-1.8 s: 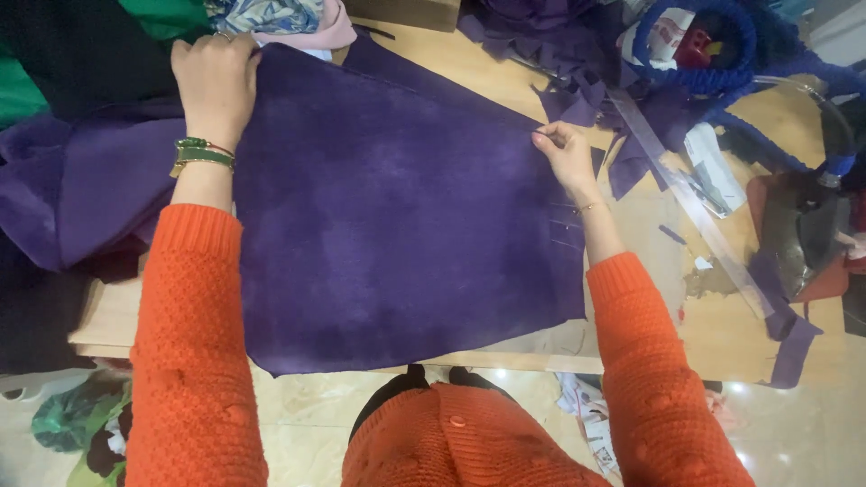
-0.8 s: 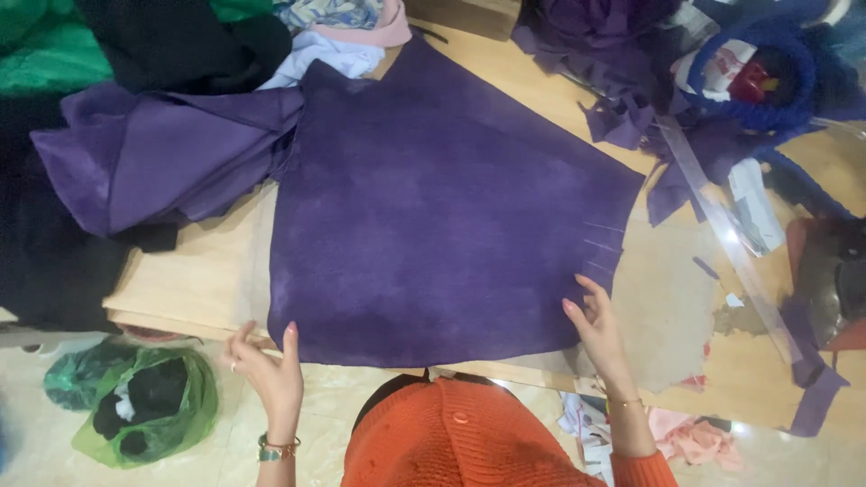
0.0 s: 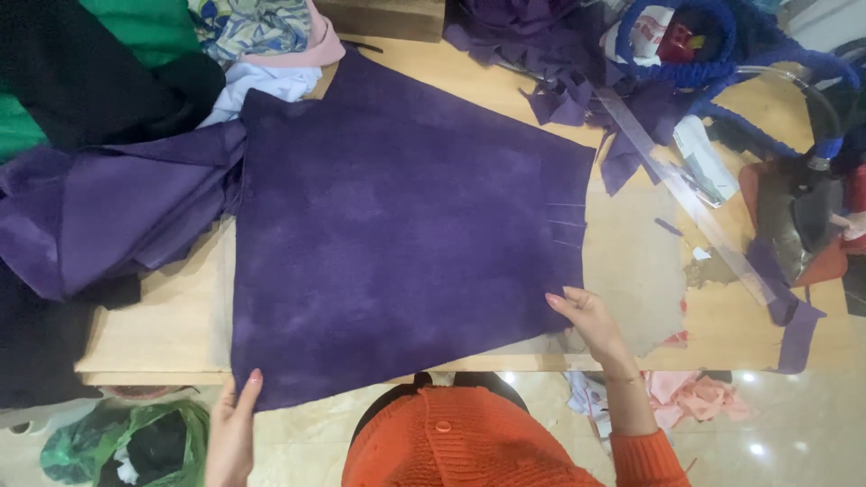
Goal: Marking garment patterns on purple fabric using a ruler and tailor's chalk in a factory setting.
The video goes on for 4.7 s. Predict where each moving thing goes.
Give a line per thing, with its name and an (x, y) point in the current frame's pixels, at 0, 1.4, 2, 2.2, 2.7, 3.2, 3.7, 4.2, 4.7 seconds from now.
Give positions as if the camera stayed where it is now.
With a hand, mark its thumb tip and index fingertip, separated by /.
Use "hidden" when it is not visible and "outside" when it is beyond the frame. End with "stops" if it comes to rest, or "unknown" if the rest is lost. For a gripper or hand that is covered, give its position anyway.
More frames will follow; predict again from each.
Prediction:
plain purple fabric panel: (403, 250) (451, 93) (451, 93) (451, 93) (451, 93) (451, 93) (451, 93) (451, 93) (464, 105)
purple fabric panel with chalk dart lines: (413, 97) (413, 97) (442, 241) (441, 242) (425, 328) (410, 342) (427, 290) (419, 289) (441, 295)
left hand: (258, 373)/(260, 357) (302, 195)/(276, 187) (293, 266)/(278, 267) (279, 268)/(259, 257) (251, 427)/(238, 409) (256, 468)/(245, 450) (290, 348)/(288, 337) (311, 207)/(311, 183) (337, 159)/(301, 119)
right hand: (549, 298)/(551, 289) (604, 214)/(616, 204) (565, 276)/(584, 255) (574, 278)/(580, 257) (568, 378)/(562, 372) (564, 410)/(557, 407) (574, 372)/(569, 367) (560, 206)/(573, 206) (558, 185)/(577, 179)

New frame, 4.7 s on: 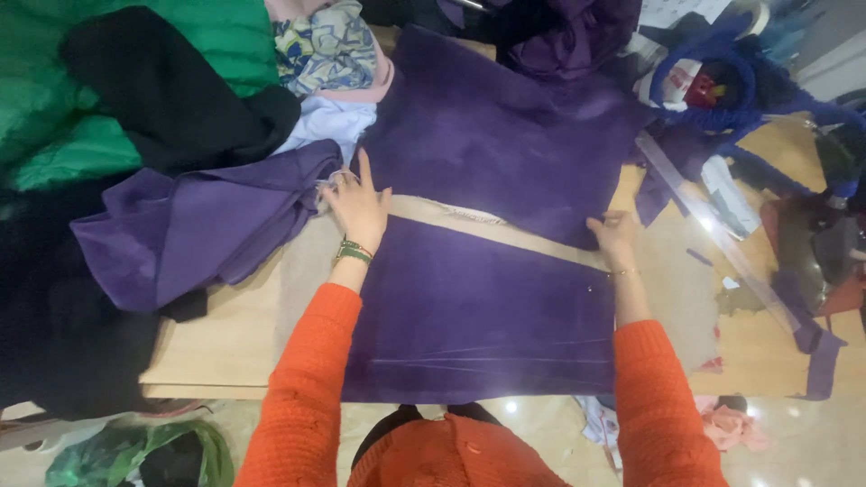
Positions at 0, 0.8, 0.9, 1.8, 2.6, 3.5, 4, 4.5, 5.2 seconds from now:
plain purple fabric panel: (498, 142) (504, 126) (518, 107) (500, 170) (499, 174) (505, 164) (509, 163) (500, 163) (500, 163)
left hand: (389, 189)/(361, 153) (384, 111)/(376, 109) (391, 52)/(384, 44) (381, 170)/(366, 159) (411, 60)/(390, 72) (443, 23)/(440, 15) (433, 36)/(433, 32) (457, 191)/(447, 163) (403, 263)/(386, 234)
right hand: (589, 219)/(606, 214) (629, 151)/(628, 141) (678, 116)/(682, 104) (631, 222)/(637, 214) (620, 147)/(619, 143) (668, 139)/(665, 134) (668, 125)/(669, 124) (613, 238)/(621, 217) (596, 287)/(612, 267)

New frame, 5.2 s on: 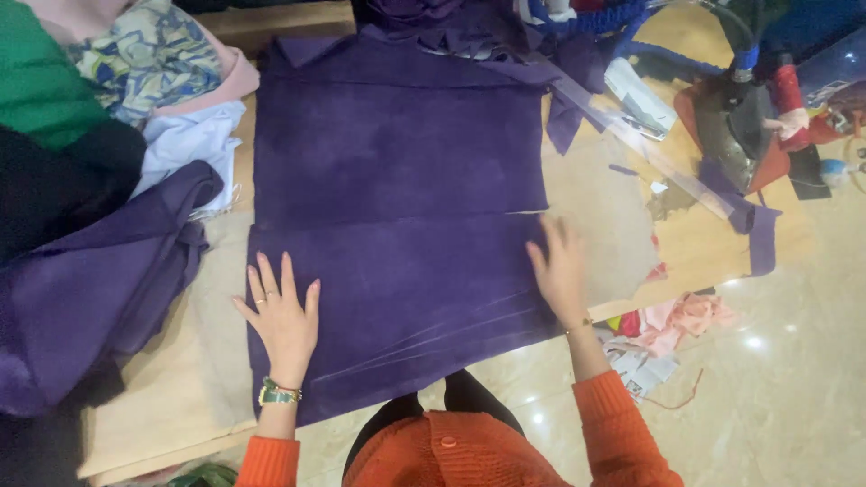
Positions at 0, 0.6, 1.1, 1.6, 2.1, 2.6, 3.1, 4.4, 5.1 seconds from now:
long clear plastic ruler: (639, 142) (639, 142) (639, 142) (639, 142) (639, 142) (639, 142) (639, 142) (631, 132) (619, 122)
left hand: (316, 282)/(287, 257) (267, 389)/(257, 394) (263, 392)/(247, 391) (334, 290)/(327, 267) (269, 211)/(272, 211) (255, 218)/(260, 214) (305, 200)/(284, 177) (591, 378)/(586, 348) (583, 390)/(575, 373)
right hand: (529, 242)/(540, 216) (564, 334)/(569, 330) (572, 332)/(574, 342) (527, 293)/(536, 275) (546, 200)/(553, 199) (541, 207)/(549, 201) (497, 235)/(511, 207) (664, 173)/(666, 169) (682, 175)/(680, 175)

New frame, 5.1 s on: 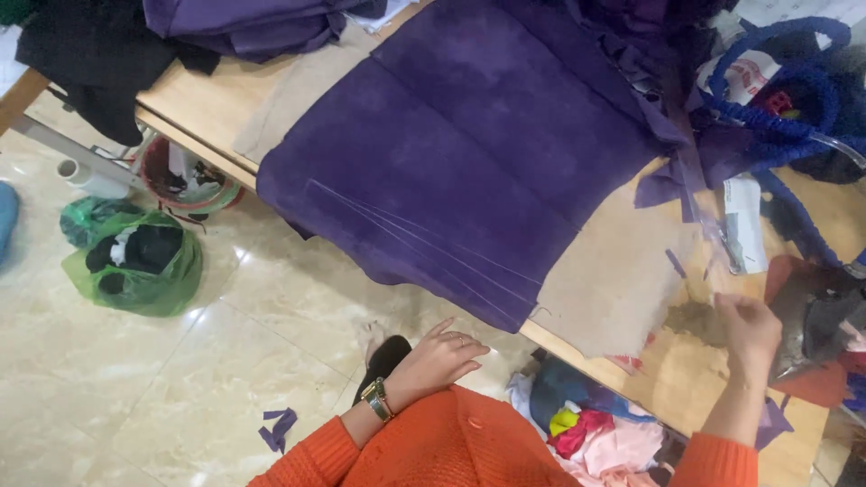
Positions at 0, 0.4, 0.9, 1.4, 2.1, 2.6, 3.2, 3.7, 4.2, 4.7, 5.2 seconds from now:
long clear plastic ruler: (704, 210) (703, 256) (424, 167) (392, 178) (475, 359) (481, 358) (474, 363) (472, 364) (472, 366) (472, 369) (473, 361)
small white tailor's chalk: hidden hidden hidden (461, 376) (557, 365) (565, 360) (572, 344) (563, 344) (565, 345) (568, 346) (564, 337)
left hand: (480, 367)/(487, 352) (450, 350)/(460, 342) (420, 273)/(440, 246) (342, 257)/(351, 258) (469, 360)/(473, 336) (472, 359)/(473, 333) (472, 359)/(476, 337) stops
right hand: (721, 300)/(720, 302) (720, 399)/(722, 401) (458, 360)/(462, 360) (459, 375)/(461, 378) (541, 363)/(543, 367) (547, 360)/(546, 360) (554, 348)/(553, 337) (546, 342)/(545, 337) stops

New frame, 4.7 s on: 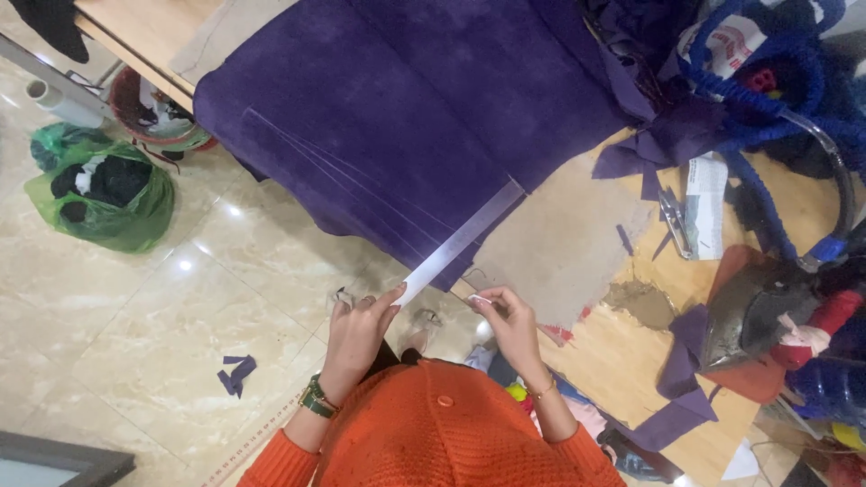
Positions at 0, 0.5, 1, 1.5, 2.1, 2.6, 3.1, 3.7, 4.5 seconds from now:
long clear plastic ruler: (383, 314) (384, 309) (386, 306) (426, 246) (449, 238) (449, 234) (385, 300) (389, 305) (394, 300)
small white tailor's chalk: (480, 299) (480, 294) (478, 290) (509, 269) (565, 226) (614, 218) (529, 247) (522, 250) (523, 250)
left hand: (396, 308)/(401, 290) (398, 309)/(404, 290) (396, 313)/(406, 292) (443, 244)/(449, 220) (467, 235)/(470, 214) (467, 232)/(470, 211) (389, 307)/(391, 283) (401, 306)/(400, 289) (405, 309)/(406, 282)
right hand: (474, 300)/(474, 295) (474, 296)/(473, 289) (474, 291)/(474, 286) (507, 268)/(507, 264) (563, 226)/(565, 223) (613, 220)/(617, 217) (531, 249)/(530, 246) (523, 253)/(522, 248) (525, 252)/(524, 250)

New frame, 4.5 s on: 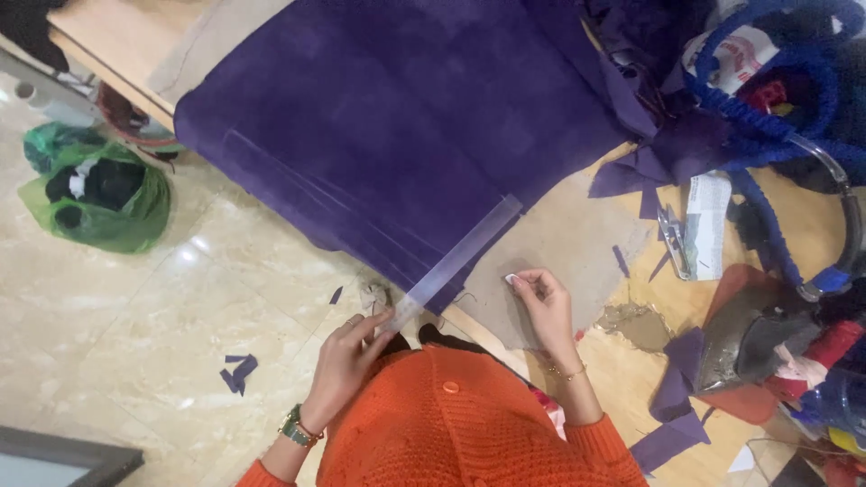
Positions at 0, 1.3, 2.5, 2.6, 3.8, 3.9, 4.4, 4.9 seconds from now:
long clear plastic ruler: (379, 331) (427, 263) (436, 255) (436, 255) (333, 281) (312, 284) (232, 272) (166, 177)
small white tailor's chalk: (511, 277) (544, 252) (593, 148) (593, 148) (535, 238) (521, 237) (476, 231) (383, 216)
left hand: (390, 340)/(391, 312) (454, 255)/(457, 235) (457, 250)/(459, 230) (457, 251)/(459, 229) (345, 283)/(340, 262) (321, 290)/(312, 269) (247, 250)/(238, 229) (195, 147)/(195, 127)
right hand: (514, 280)/(512, 277) (545, 252)/(547, 249) (597, 149)/(595, 146) (596, 150)/(594, 148) (538, 239)/(539, 235) (525, 238)/(525, 233) (481, 231)/(478, 226) (386, 216)/(386, 212)

